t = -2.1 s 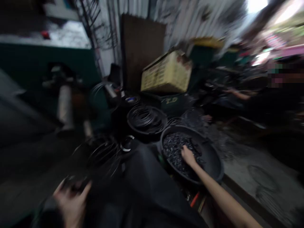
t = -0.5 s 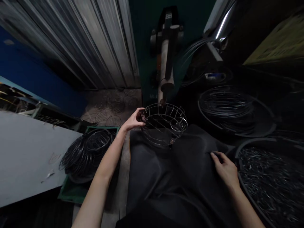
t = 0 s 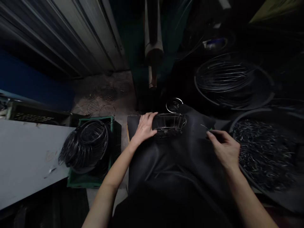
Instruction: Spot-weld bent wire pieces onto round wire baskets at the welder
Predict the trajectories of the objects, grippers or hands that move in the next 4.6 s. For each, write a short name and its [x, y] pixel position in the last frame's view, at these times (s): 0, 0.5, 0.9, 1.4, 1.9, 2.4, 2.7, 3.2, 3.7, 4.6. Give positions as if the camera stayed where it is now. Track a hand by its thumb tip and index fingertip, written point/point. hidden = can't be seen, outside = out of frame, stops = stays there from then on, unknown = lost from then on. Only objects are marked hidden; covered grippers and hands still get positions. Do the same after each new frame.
round wire basket: [168, 124] [170, 124] [166, 118] [157, 104] [156, 101] [155, 94] [154, 92] [153, 89] stops
small bent wire piece: [205, 127] [180, 130] [169, 119] [159, 110] [156, 103] [155, 99] [155, 97] stops
left hand: [155, 129]/[158, 113] [158, 128]/[168, 114] [152, 122]/[162, 107] [143, 116]/[152, 99] [142, 113]/[151, 97] [142, 108]/[150, 94] [142, 105]/[150, 94] [143, 101]/[150, 93] [144, 98]/[150, 92] [144, 98]/[150, 90]
right hand: [206, 132]/[207, 132] [182, 129]/[183, 130] [170, 118]/[171, 120] [160, 110]/[161, 111] [158, 105]/[158, 105] [156, 103]/[156, 102] [156, 102]/[155, 101] [156, 100]/[155, 99] [156, 99]/[155, 97] [156, 98]/[155, 96]

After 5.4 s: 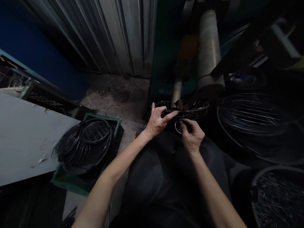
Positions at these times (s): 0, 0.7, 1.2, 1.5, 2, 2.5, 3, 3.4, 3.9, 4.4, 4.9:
round wire basket: [181, 111] [181, 115] [179, 115] [178, 114] [179, 114] [181, 116] [186, 153] [188, 167] [190, 167] [190, 161] [180, 160]
small bent wire piece: [181, 118] [181, 119] [178, 120] [179, 119] [179, 120] [185, 124] hidden hidden hidden hidden hidden
left hand: [167, 117]/[177, 112] [163, 120]/[176, 110] [162, 119]/[176, 110] [162, 120]/[176, 110] [162, 119]/[175, 110] [162, 120]/[171, 110] [182, 164]/[193, 165] [210, 212]/[212, 210] [216, 216]/[222, 211] [183, 178]/[197, 176] [166, 174]/[179, 172]
right hand: [181, 123]/[181, 120] [181, 123]/[181, 121] [180, 124]/[180, 121] [179, 123]/[177, 121] [179, 124]/[178, 121] [185, 132]/[186, 127] [230, 197]/[224, 192] [221, 208]/[216, 201] [217, 201]/[212, 198] [206, 185]/[200, 179] [187, 179]/[184, 173]

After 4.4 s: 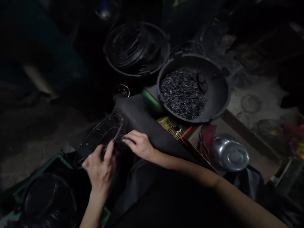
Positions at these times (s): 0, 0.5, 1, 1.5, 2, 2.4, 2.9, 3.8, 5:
round wire basket: [102, 138] [104, 142] [105, 135] [106, 136] [105, 135] [98, 140] [97, 142] [72, 135] [56, 131]
small bent wire piece: hidden hidden hidden hidden [135, 132] [124, 132] [109, 142] [74, 135] [59, 132]
left hand: [113, 152]/[113, 143] [106, 162]/[103, 155] [106, 155]/[100, 148] [107, 155]/[91, 152] [104, 152]/[89, 142] [99, 155]/[86, 138] [100, 153]/[86, 141] [75, 149]/[54, 139] [65, 144]/[39, 137]
right hand: [124, 140]/[122, 139] [116, 149]/[114, 147] [117, 139]/[115, 139] [116, 134]/[115, 136] [138, 133]/[135, 129] [126, 137]/[128, 134] [106, 141]/[111, 137] [69, 138]/[83, 135] [59, 132]/[64, 130]

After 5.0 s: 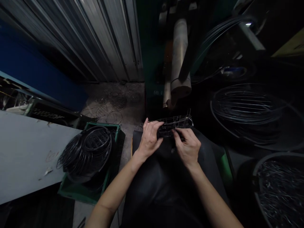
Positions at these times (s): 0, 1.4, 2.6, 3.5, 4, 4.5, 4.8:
round wire basket: [170, 127] [168, 112] [167, 114] [166, 110] [177, 135] [178, 133] [175, 130]
small bent wire piece: [172, 129] [170, 115] [171, 119] hidden hidden hidden hidden
small bent wire piece: hidden hidden hidden hidden hidden [255, 177] [187, 140]
left hand: [160, 135]/[163, 123] [160, 123]/[160, 111] [159, 121]/[160, 110] [157, 122]/[149, 106] [161, 143]/[155, 126] [161, 140]/[167, 125] [161, 138]/[168, 124]
right hand: [175, 130]/[173, 130] [172, 118]/[170, 118] [171, 121]/[170, 119] [268, 166]/[263, 164] unknown

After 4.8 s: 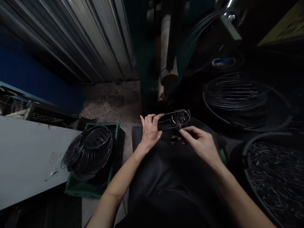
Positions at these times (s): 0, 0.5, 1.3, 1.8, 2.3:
round wire basket: [170, 120] [166, 117] [165, 113] [163, 109] [163, 106]
small bent wire piece: [180, 127] [171, 117] [165, 115] [164, 112] [163, 110]
left hand: [157, 129]/[163, 114] [155, 126]/[161, 111] [155, 122]/[160, 110] [154, 118]/[160, 107] [154, 115]/[159, 105]
right hand: [180, 131]/[179, 132] [171, 120]/[172, 120] [168, 118]/[167, 118] [166, 115]/[166, 113] [165, 112]/[165, 111]

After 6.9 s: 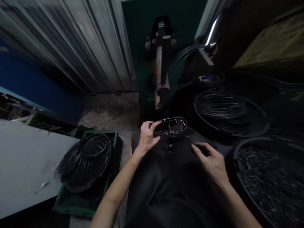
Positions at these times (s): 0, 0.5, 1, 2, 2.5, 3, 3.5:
round wire basket: [167, 127] [163, 128] [167, 134] [162, 124] [161, 116] [160, 114] [160, 113]
small bent wire piece: [190, 140] [168, 130] [173, 139] [163, 125] [162, 118] [161, 116] [160, 115]
left hand: [157, 134]/[159, 121] [158, 135]/[158, 122] [162, 141]/[163, 125] [158, 130]/[158, 120] [156, 123]/[156, 114] [156, 121]/[156, 112] [156, 119]/[155, 110]
right hand: [192, 145]/[192, 144] [169, 132]/[170, 133] [173, 139]/[174, 140] [164, 127]/[164, 126] [162, 121]/[162, 120] [162, 118]/[161, 117] [162, 116]/[161, 116]

